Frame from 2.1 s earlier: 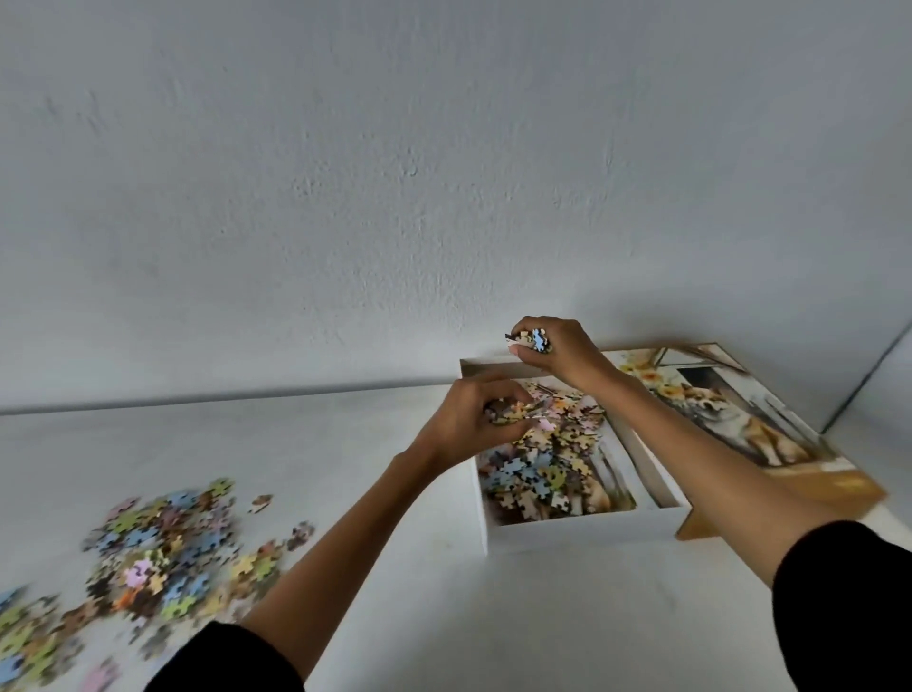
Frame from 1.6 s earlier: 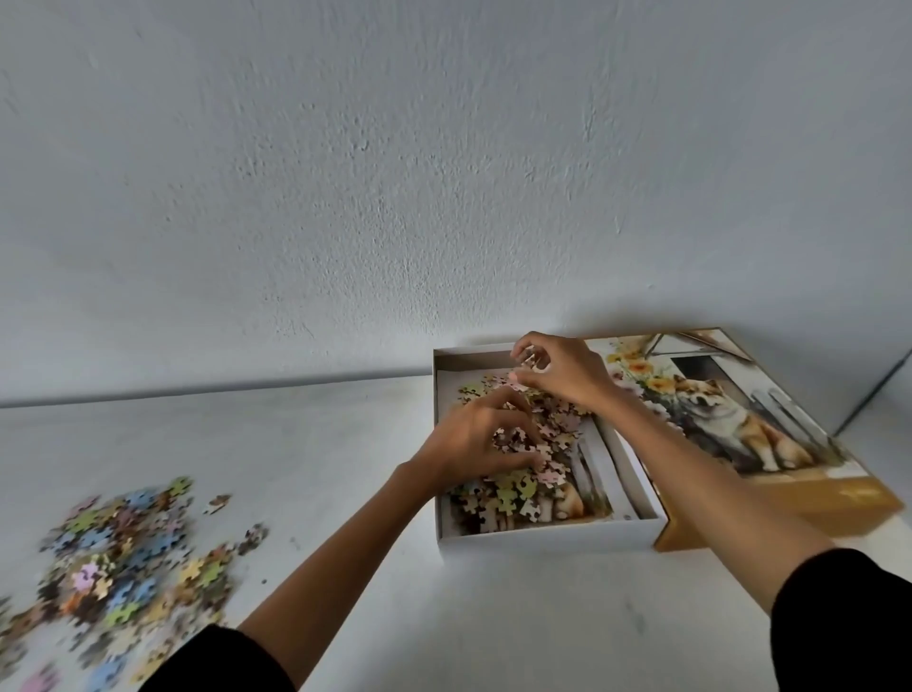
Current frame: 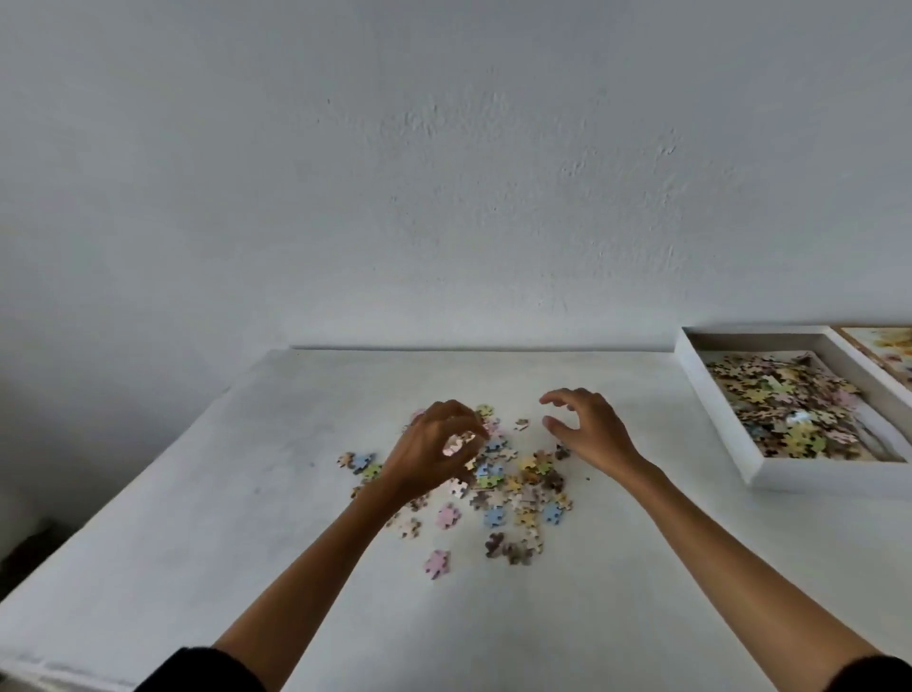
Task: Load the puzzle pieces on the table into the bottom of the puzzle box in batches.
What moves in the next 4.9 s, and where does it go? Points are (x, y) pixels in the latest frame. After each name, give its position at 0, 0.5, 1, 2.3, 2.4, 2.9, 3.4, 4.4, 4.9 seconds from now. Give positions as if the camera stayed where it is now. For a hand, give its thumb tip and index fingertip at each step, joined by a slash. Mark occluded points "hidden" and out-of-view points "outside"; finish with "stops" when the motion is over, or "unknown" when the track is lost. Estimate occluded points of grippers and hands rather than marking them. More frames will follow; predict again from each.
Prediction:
handful of puzzle pieces: hidden hidden hidden (419, 467) (418, 469) (413, 465) (486, 419) (811, 384) hidden
handful of puzzle pieces: hidden hidden hidden (463, 466) (464, 466) (489, 447) (542, 365) (829, 336) (820, 354)
left hand: (485, 438)/(487, 437) (430, 467)/(419, 428) (413, 541)/(414, 444) (436, 497)/(434, 418) (439, 494)/(438, 434) (435, 471)/(434, 455) (509, 424)/(509, 419) (845, 389)/(831, 381) (859, 410)/(826, 405)
right hand: (543, 420)/(540, 403) (467, 476)/(485, 433) (424, 552)/(473, 452) (439, 488)/(456, 422) (437, 483)/(453, 435) (478, 449)/(473, 421) (515, 367)/(517, 369) (799, 337)/(797, 340) (792, 354)/(789, 355)

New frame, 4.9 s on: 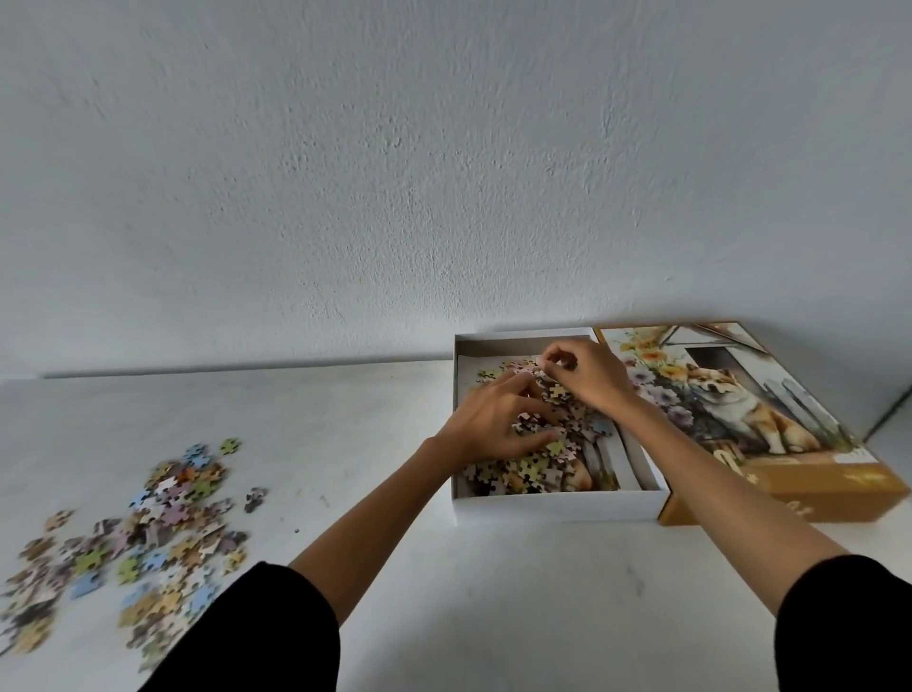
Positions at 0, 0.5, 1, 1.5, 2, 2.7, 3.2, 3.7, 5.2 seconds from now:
handful of puzzle pieces: hidden hidden hidden hidden hidden (39, 573) (72, 557) (95, 548) (486, 393)
handful of puzzle pieces: hidden hidden hidden hidden hidden (125, 583) (124, 559) (167, 542) (537, 338)
left hand: (564, 432)/(554, 421) (524, 417)/(527, 410) (262, 461)/(285, 456) (11, 587)/(100, 515) (133, 475)/(164, 449) outside/(70, 511) (57, 616)/(123, 471) (101, 562)/(127, 522) (504, 396)/(502, 388)
right hand: (538, 364)/(540, 364) (528, 358)/(524, 350) (340, 390)/(332, 383) (183, 534)/(216, 496) (197, 482)/(219, 442) (59, 676)/(181, 515) (57, 618)/(162, 478) (137, 555)/(162, 523) (510, 350)/(527, 333)

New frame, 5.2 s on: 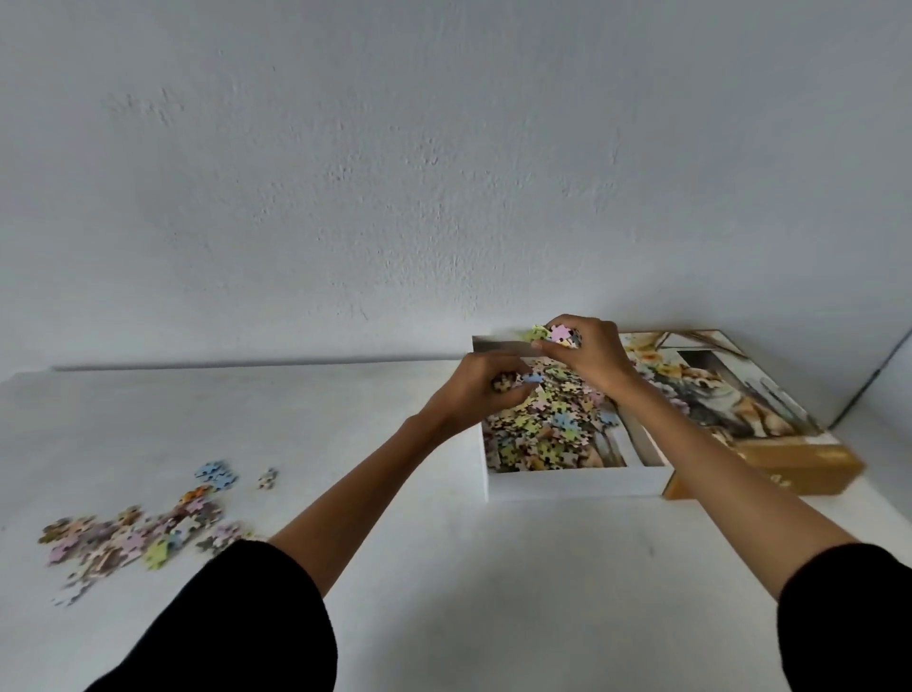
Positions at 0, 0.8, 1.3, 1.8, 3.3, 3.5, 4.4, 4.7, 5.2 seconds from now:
handful of puzzle pieces: hidden hidden hidden hidden (122, 535) (132, 533) (167, 487) (274, 437) (493, 385)
handful of puzzle pieces: hidden hidden hidden hidden (182, 535) (174, 535) (247, 453) (346, 395) (541, 340)
left hand: (532, 383)/(529, 376) (555, 419)/(553, 409) (464, 405)/(476, 400) (220, 464)/(239, 461) (120, 568)/(155, 487) (134, 564)/(173, 471) (186, 490)/(183, 485) (295, 442)/(287, 439) (514, 390)/(506, 384)
right hand: (533, 345)/(546, 331) (564, 345)/(551, 366) (506, 345)/(497, 352) (313, 440)/(309, 434) (143, 555)/(191, 485) (120, 570)/(192, 485) (219, 458)/(229, 455) (320, 398)/(329, 398) (519, 345)/(523, 337)

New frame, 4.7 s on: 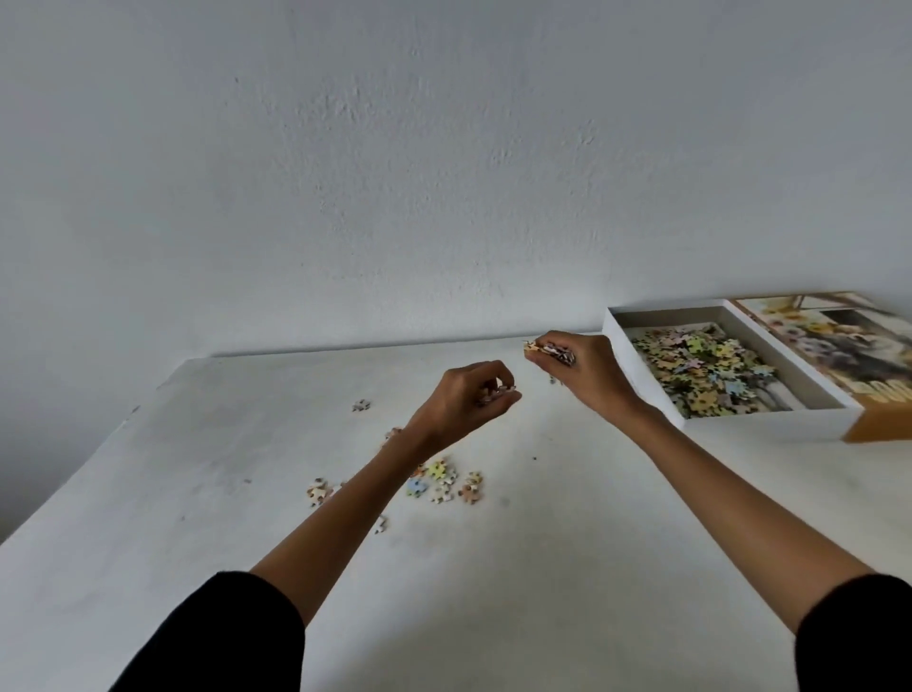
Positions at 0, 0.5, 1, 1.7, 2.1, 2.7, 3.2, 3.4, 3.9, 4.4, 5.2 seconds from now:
handful of puzzle pieces: (494, 390) (684, 338) (697, 358) hidden hidden hidden hidden hidden hidden hidden hidden
handful of puzzle pieces: (551, 351) (717, 298) (725, 317) hidden hidden hidden hidden hidden hidden hidden hidden
small bunch of puzzle pieces: hidden hidden hidden hidden hidden hidden (389, 437) (388, 434) (383, 423) (339, 453) (357, 435)
small bunch of puzzle pieces: hidden hidden hidden hidden hidden hidden (442, 455) (464, 420) (494, 456) (481, 445) (475, 447)
left hand: (517, 393)/(504, 391) (709, 341)/(695, 337) (725, 365)/(710, 357) (704, 352)/(696, 354) (560, 378)/(566, 381) (385, 460)/(394, 443) (397, 441)/(389, 416) (399, 438)/(392, 420) (383, 433)/(403, 421) (371, 453)/(378, 437) (363, 431)/(379, 435)
right hand: (529, 354)/(531, 356) (696, 303)/(694, 297) (709, 319)/(707, 315) (704, 314)/(695, 315) (593, 340)/(585, 339) (445, 482)/(449, 458) (440, 468)/(442, 450) (469, 431)/(461, 421) (455, 474)/(448, 454) (446, 465)/(460, 456) (436, 480)/(428, 449)

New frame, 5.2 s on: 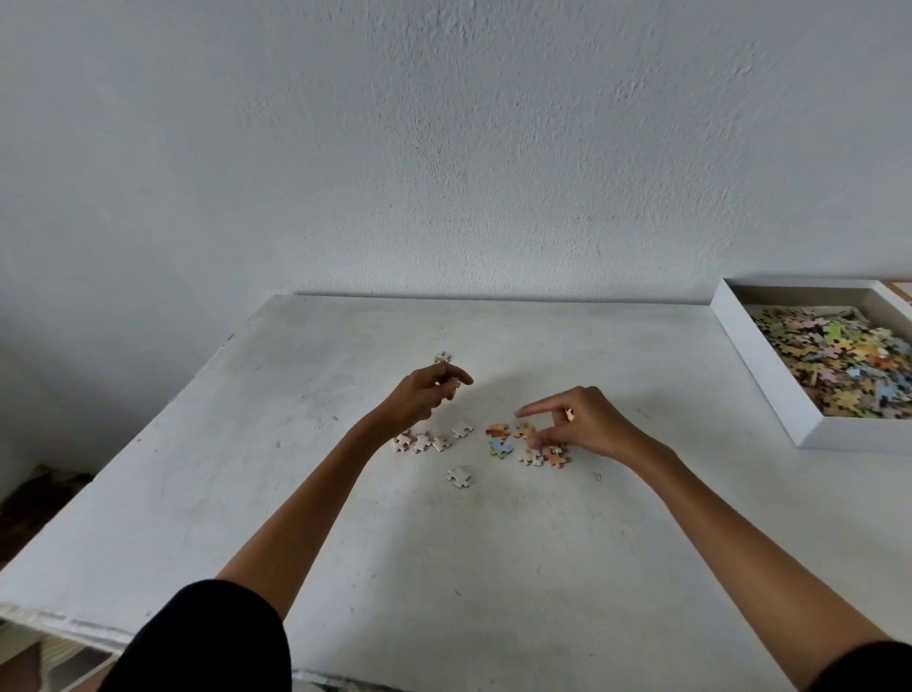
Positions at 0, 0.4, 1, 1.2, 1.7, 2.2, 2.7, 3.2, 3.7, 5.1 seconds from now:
small bunch of puzzle pieces: (443, 387) (435, 407) (439, 401) (426, 393) (430, 356) (432, 358) (428, 348) (397, 401) (405, 419) (363, 429)
small bunch of puzzle pieces: (569, 415) (551, 392) (549, 403) (540, 403) (530, 409) (573, 390) (530, 432) (538, 388) (497, 450) (453, 425)
left hand: (450, 384)/(465, 390) (473, 430)/(471, 415) (450, 400)/(441, 403) (431, 381)/(451, 383) (448, 353)/(453, 341) (443, 360)/(442, 358) (445, 342)/(449, 355) (423, 381)/(422, 404) (437, 440)/(438, 428) (406, 448)/(392, 424)
right hand: (524, 443)/(516, 410) (515, 394)/(518, 402) (525, 376)/(528, 399) (514, 406)/(500, 405) (501, 417)/(516, 420) (557, 355)/(552, 361) (495, 462)/(488, 431) (547, 378)/(530, 378) (452, 487)/(444, 450) (412, 445)/(413, 411)

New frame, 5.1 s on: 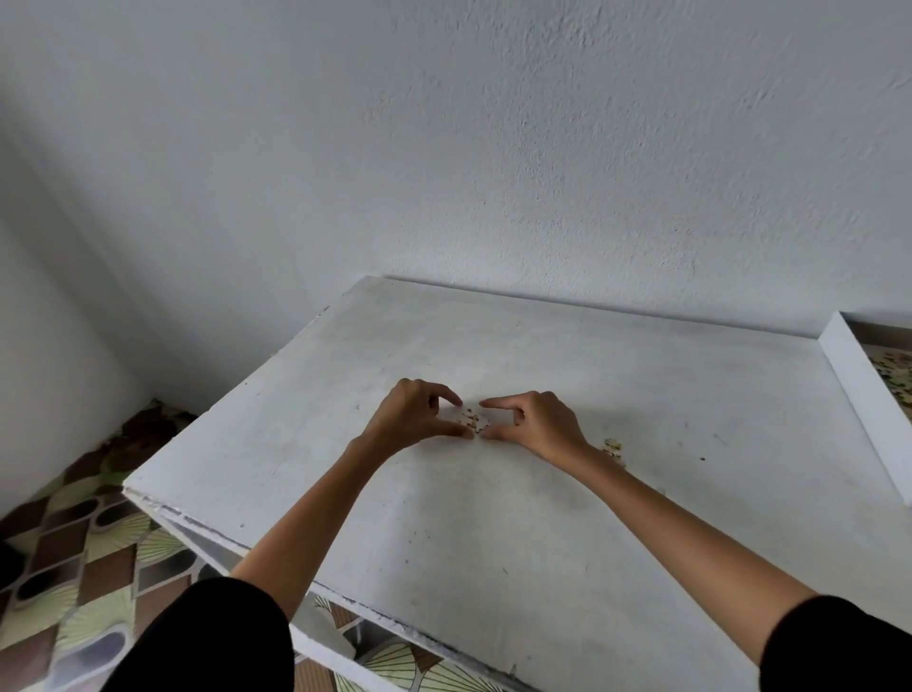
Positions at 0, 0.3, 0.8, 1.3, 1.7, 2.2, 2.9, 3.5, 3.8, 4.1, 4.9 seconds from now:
small bunch of puzzle pieces: (435, 405) (433, 404) (414, 388) (441, 404) (454, 398) (492, 392) (593, 435) (597, 448) (599, 444) (584, 414) (566, 405)
small bunch of puzzle pieces: (519, 417) (511, 411) (568, 391) (605, 432) (602, 443) (671, 414) (708, 463) (706, 466) (727, 450) (710, 451) (669, 438)
left hand: (472, 430)/(460, 406) (460, 417)/(448, 416) (429, 355)/(439, 361) (478, 421)/(476, 402) (476, 420)/(464, 409) (522, 373)/(541, 381) (613, 441)/(607, 436) (632, 476)/(617, 450) (632, 468)/(614, 455) (596, 417)/(589, 419) (580, 408)/(578, 416)
right hand: (478, 428)/(482, 398) (477, 424)/(491, 418) (565, 373)/(530, 361) (562, 465)/(557, 437) (580, 455)/(582, 451) (634, 400)/(630, 406) (650, 469)/(647, 444) (652, 472)/(649, 462) (694, 429)/(674, 440) (702, 427)/(678, 423) (618, 440)/(638, 441)

